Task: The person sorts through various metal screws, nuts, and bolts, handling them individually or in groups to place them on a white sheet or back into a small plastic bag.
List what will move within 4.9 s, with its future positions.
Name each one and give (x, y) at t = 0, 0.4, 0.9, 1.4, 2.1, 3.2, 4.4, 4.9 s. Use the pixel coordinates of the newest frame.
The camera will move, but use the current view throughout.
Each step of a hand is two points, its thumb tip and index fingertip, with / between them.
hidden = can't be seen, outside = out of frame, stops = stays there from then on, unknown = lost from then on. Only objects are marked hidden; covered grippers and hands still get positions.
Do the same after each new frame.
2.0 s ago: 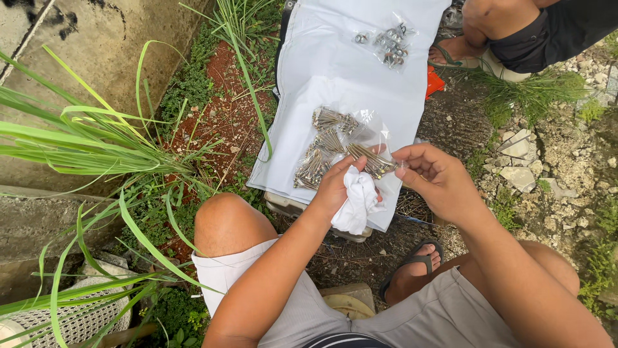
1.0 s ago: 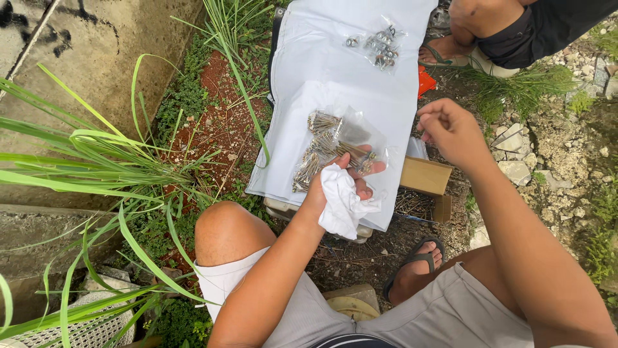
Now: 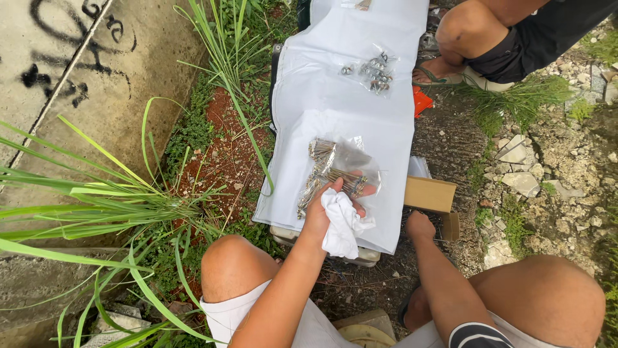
white cloth rag: (341, 223) (336, 221) (340, 219) (351, 221) (343, 218) (333, 209) (359, 229) (361, 228)
clear plastic bag of long screws: (354, 174) (343, 171) (343, 171) (350, 176) (340, 173) (325, 162) (368, 184) (371, 185)
long metal screw: hidden hidden hidden (344, 211) (366, 210) (383, 186) hidden hidden
left hand: (342, 186)/(360, 180) (336, 183)/(350, 179) (338, 181)/(353, 175) (362, 192)/(372, 189) (347, 183)/(350, 190) (321, 180)/(327, 179) (357, 194)/(355, 206) (359, 196)/(358, 207)
right hand: (416, 225)/(416, 226) (414, 219)/(414, 225) (441, 177)/(444, 175) (363, 224)/(356, 218) (376, 222)/(374, 217) (399, 203)/(404, 198) (391, 206)/(399, 187) (396, 197)/(402, 188)

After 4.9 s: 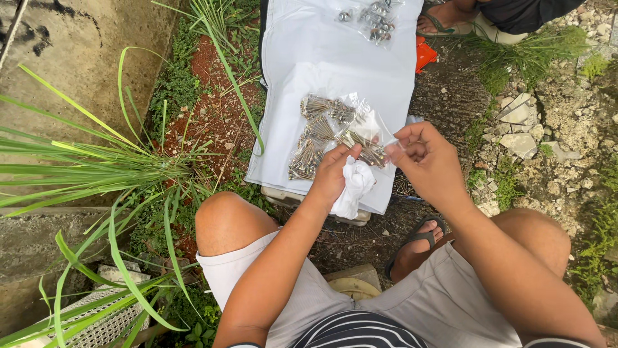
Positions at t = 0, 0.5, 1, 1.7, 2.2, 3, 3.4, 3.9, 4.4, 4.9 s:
white cloth rag: (354, 187) (344, 186) (348, 193) (349, 192) (347, 188) (351, 189) (337, 184) (339, 184) (335, 177) (341, 174)
clear plastic bag of long screws: (367, 141) (366, 144) (369, 152) (369, 157) (362, 143) (364, 139) (349, 135) (353, 139) (342, 130) (341, 126)
left hand: (354, 153)/(352, 165) (355, 154)/(362, 174) (358, 155)/(384, 177) (363, 163)/(363, 179) (356, 151)/(359, 162) (358, 148)/(362, 157) (344, 147)/(355, 140) (338, 147)/(346, 140) (331, 143)/(338, 139) (332, 135)/(343, 132)
right hand: (392, 154)/(400, 144) (399, 153)/(405, 138) (392, 163)/(389, 152) (389, 163)/(380, 156) (396, 159)/(395, 141) (398, 161)/(393, 143) (418, 132)/(421, 136) (409, 184)/(404, 178) (410, 169)/(416, 170) (386, 139)/(385, 136)

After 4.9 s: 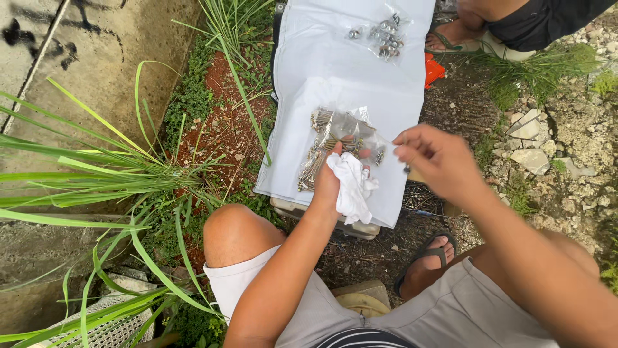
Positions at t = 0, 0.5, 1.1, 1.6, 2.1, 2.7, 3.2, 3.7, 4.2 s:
white cloth rag: (351, 187) (337, 180) (332, 174) (328, 174) (357, 191) (365, 197) stops
clear plastic bag of long screws: (352, 139) (329, 137) (322, 132) (319, 131) (355, 140) (364, 151) (364, 151) (370, 150) (365, 149)
long metal screw: (386, 142) (367, 152) (346, 163) (353, 178) (377, 155) (385, 160) hidden hidden hidden
left hand: (343, 148)/(355, 145) (326, 149)/(345, 149) (306, 133)/(333, 135) (306, 140)/(318, 130) (348, 158)/(354, 160) (362, 161)/(366, 167) (365, 164)/(371, 169) (368, 170)/(375, 170) (364, 166)/(366, 177)
right hand: (398, 153)/(397, 149) (359, 196)/(347, 179) (372, 179)/(364, 174) (372, 195)/(366, 188) (396, 175)/(391, 171) (394, 166)/(390, 161) (396, 174)/(405, 161) (404, 162)/(412, 169) (406, 164)/(408, 166)

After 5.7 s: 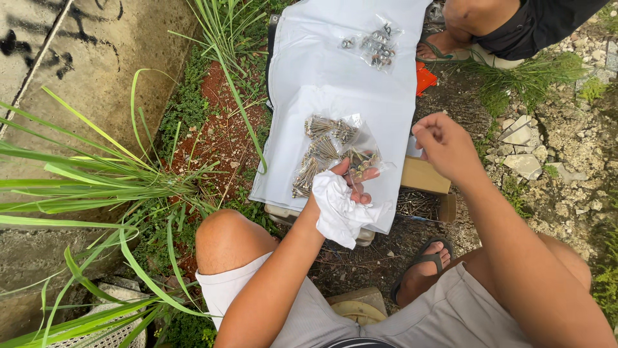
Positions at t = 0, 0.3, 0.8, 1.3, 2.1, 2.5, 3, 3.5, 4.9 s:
white cloth rag: (339, 208) (338, 207) (338, 206) (335, 194) (335, 192) (331, 191) (332, 193) (356, 206) (333, 194)
clear plastic bag of long screws: (361, 161) (359, 161) (356, 159) (344, 147) (340, 145) (329, 143) (333, 144) (360, 156) (332, 146)
long metal screw: hidden hidden hidden hidden (333, 191) (339, 197) (384, 184) (384, 180) hidden
left hand: (350, 169)/(377, 179) (346, 173)/(368, 177) (346, 165)/(367, 192) (332, 142)/(353, 171) (336, 158)/(337, 181) (322, 140)/(334, 168) (326, 154)/(325, 164) (358, 172)/(362, 175) (324, 154)/(331, 167)
right hand: (418, 136)/(418, 137) (411, 184)/(423, 187) (407, 205)/(413, 205) (411, 199)/(414, 206) (354, 202)/(351, 212) (358, 219)/(363, 214) (403, 208)/(410, 213) (394, 197)/(395, 202) (427, 153)/(429, 157)

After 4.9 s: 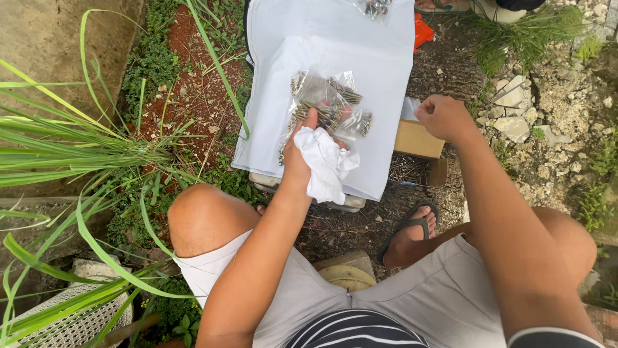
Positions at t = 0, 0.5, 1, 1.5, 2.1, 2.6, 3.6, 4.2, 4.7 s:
white cloth rag: (323, 162) (327, 166) (322, 162) (322, 159) (322, 154) (318, 149) (316, 139) (318, 142) (319, 145)
clear plastic bag of long screws: (323, 107) (326, 112) (317, 105) (315, 104) (313, 102) (318, 98) (310, 94) (320, 101) (318, 95)
long metal screw: hidden hidden hidden hidden (327, 149) (329, 144) (334, 151) (332, 160) (357, 142)
left hand: (313, 117)/(321, 132) (323, 120)/(321, 142) (320, 119)/(317, 142) (308, 118)/(317, 138) (310, 116)/(326, 136) (308, 112)/(328, 134) (300, 93)/(316, 112) (316, 101)/(327, 117) (309, 103)/(317, 117)
right hand: (422, 115)/(424, 120) (398, 175)/(396, 164) (391, 166)/(395, 164) (440, 114)/(441, 117) (345, 165)/(343, 161) (345, 168)/(340, 160) (349, 174)/(347, 168) (348, 163)/(338, 156) (356, 158)/(348, 157)

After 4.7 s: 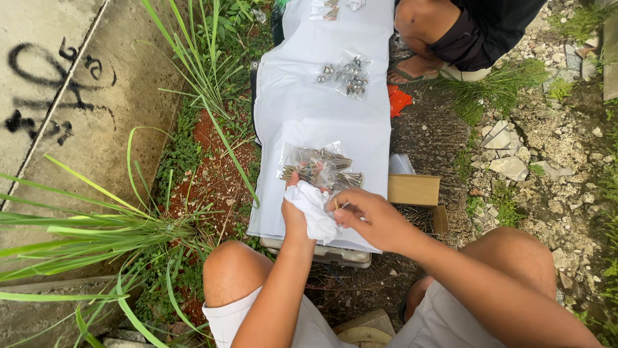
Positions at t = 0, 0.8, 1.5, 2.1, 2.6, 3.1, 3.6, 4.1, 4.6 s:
white cloth rag: (313, 209) (333, 214) (341, 222) (332, 224) (320, 226) (315, 227) (314, 226) (315, 225) (302, 221)
clear plastic bag of long screws: (307, 168) (326, 172) (334, 171) (337, 177) (335, 179) (324, 181) (323, 179) (322, 178) (303, 177)
long metal screw: (337, 204) (356, 183) hidden hidden hidden hidden hidden hidden hidden
left hand: (300, 176)/(308, 186) (323, 180)/(324, 181) (338, 187)/(340, 189) (333, 185)/(337, 199) (327, 185)/(334, 190) (320, 190)/(324, 194) (315, 183)/(325, 198) (312, 182)/(337, 186) (294, 184)/(305, 187)
right hand: (338, 217)/(332, 217) (374, 195)/(373, 194) (362, 192)/(365, 174) (360, 188)/(358, 183) (381, 173)/(375, 170) (402, 209)/(409, 211) (399, 228)/(408, 225) (401, 223)/(407, 218) (401, 223)/(406, 225)

